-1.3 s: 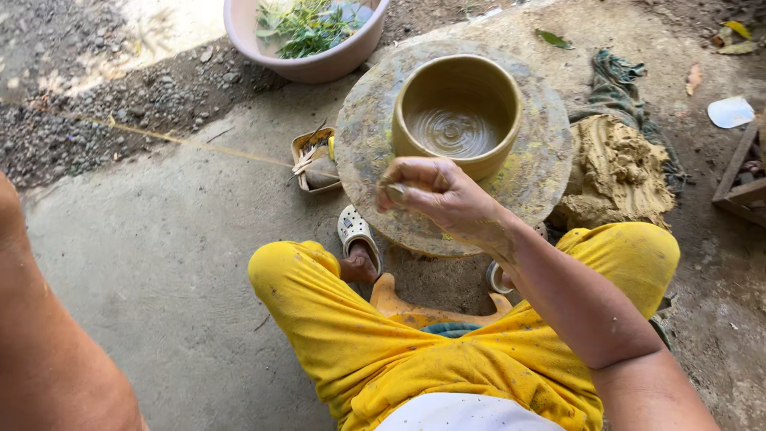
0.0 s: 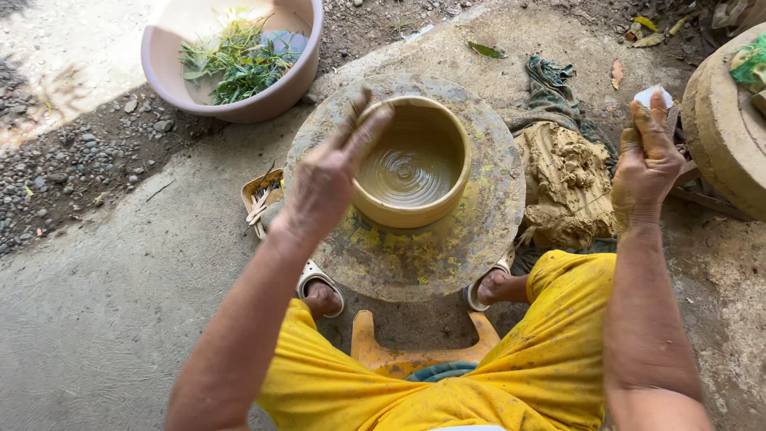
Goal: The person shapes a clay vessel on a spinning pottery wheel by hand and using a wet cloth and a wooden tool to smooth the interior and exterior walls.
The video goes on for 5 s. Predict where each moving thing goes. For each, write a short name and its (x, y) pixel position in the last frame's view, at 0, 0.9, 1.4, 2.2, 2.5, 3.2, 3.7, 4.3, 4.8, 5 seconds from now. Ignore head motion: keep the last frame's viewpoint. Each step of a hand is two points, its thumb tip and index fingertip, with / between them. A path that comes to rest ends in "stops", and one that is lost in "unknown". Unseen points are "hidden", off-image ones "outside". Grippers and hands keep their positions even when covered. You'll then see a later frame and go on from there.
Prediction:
thin cutting string: (503, 108) (380, 108) hidden hidden (371, 253) (395, 287) (153, 345) (222, 380) (250, 347) (250, 347)
left hand: (333, 140)/(362, 98) (292, 133)/(311, 110) (308, 190)/(321, 175) (347, 256)/(347, 240) (368, 300)/(367, 289) (448, 328)/(425, 289) outside/(33, 366) (222, 361)/(223, 360) (225, 260)/(149, 241) (373, 245)/(300, 212)
right hand: (633, 123)/(628, 110) (469, 109)/(452, 98) (469, 152)/(461, 152) (471, 209)/(454, 193) (470, 253)/(454, 231) (416, 314)/(401, 295) (424, 366)/(386, 337) (515, 260)/(495, 235) (496, 234)/(493, 194) (454, 236)/(470, 180)

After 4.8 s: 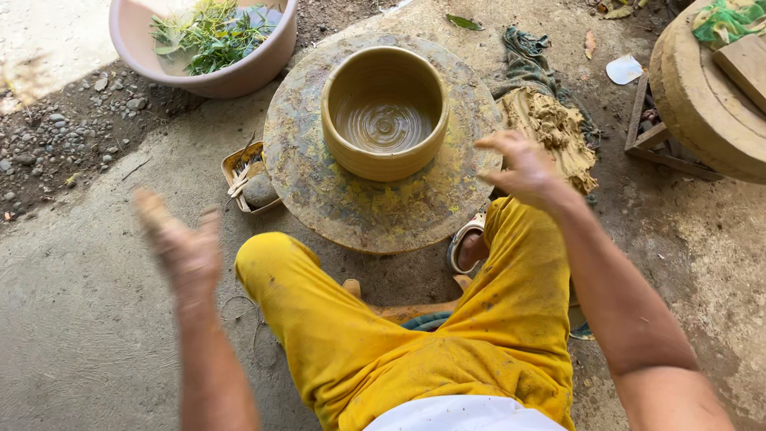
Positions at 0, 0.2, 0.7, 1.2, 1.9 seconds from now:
left hand: (221, 219)/(145, 197) (364, 206)/(292, 174) (400, 198)/(334, 183) (401, 193)/(333, 181) (404, 184)/(330, 169)
right hand: (480, 183)/(476, 147) (441, 197)/(455, 144) (419, 197)/(442, 136) (415, 194)/(437, 139) (416, 191)/(439, 135)

